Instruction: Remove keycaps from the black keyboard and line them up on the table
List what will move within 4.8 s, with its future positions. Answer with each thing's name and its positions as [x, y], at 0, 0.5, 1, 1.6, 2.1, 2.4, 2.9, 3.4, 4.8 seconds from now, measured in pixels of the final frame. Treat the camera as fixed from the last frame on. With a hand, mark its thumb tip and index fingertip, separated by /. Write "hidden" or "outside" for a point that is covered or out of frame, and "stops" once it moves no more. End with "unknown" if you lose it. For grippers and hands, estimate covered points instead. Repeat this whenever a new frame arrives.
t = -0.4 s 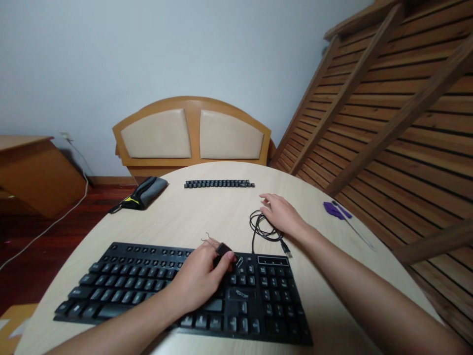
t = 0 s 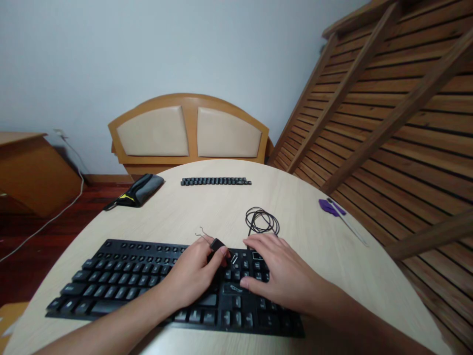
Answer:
left hand: [227, 246]/[226, 264] [226, 249]/[230, 265] [223, 247]/[226, 265] [227, 250]/[231, 258] [225, 249]/[228, 254] [230, 255]/[233, 258] [228, 252]/[231, 257] [228, 250]/[232, 253] [226, 246]/[224, 268]
right hand: [244, 280]/[241, 244] [237, 291]/[233, 251] [240, 283]/[233, 258] [241, 281]/[237, 263] [241, 279]/[237, 265] [243, 275]/[237, 266] [242, 269]/[237, 265] stops

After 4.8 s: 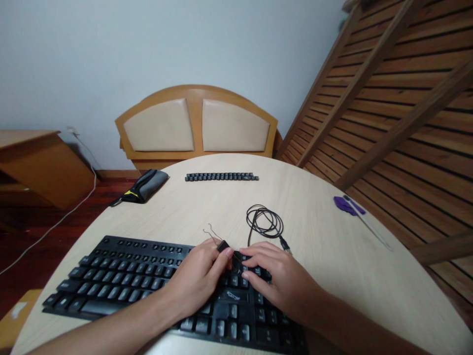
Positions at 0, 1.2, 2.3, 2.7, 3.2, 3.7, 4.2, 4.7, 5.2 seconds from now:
black keycap: [239, 256] [254, 245] [257, 235] [269, 193] [267, 180] [264, 177] stops
right hand: [247, 274]/[242, 268] [255, 249]/[250, 242] [260, 233]/[255, 224] [269, 198]/[266, 193] [267, 184]/[267, 180] [265, 180]/[266, 177] [262, 179]/[263, 177] [262, 179]/[263, 176] [267, 189]/[269, 174]

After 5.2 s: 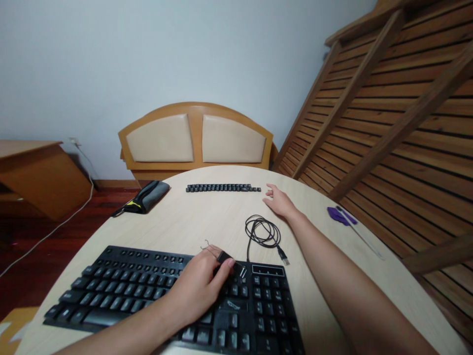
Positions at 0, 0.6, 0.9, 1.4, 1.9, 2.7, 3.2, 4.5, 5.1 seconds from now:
black wire keycap puller: [222, 256] [224, 259] [225, 261] [230, 259] [228, 258] [230, 261] [231, 262] [228, 258] [228, 258]
left hand: [233, 258]/[231, 274] [234, 261]/[239, 269] [233, 264]/[239, 267] [237, 262]/[240, 261] [239, 263]/[242, 265] [241, 265]/[246, 269] [240, 265]/[246, 272] [238, 258]/[237, 281] [237, 257]/[235, 281]
right hand: [264, 200]/[266, 185] [259, 254]/[250, 246] [261, 254]/[251, 247] [257, 255]/[248, 250] [257, 257]/[247, 257] [257, 282]/[245, 272] [255, 283]/[243, 270] [255, 278]/[249, 276] [255, 279]/[250, 276]

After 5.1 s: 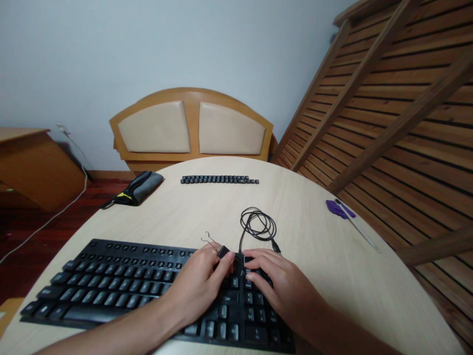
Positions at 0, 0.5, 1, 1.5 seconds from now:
black keycap: [239, 257] [253, 252] [267, 214] [267, 189]
right hand: [250, 273]/[245, 269] [258, 254]/[252, 250] [270, 216]/[267, 214] [268, 189]/[267, 188]

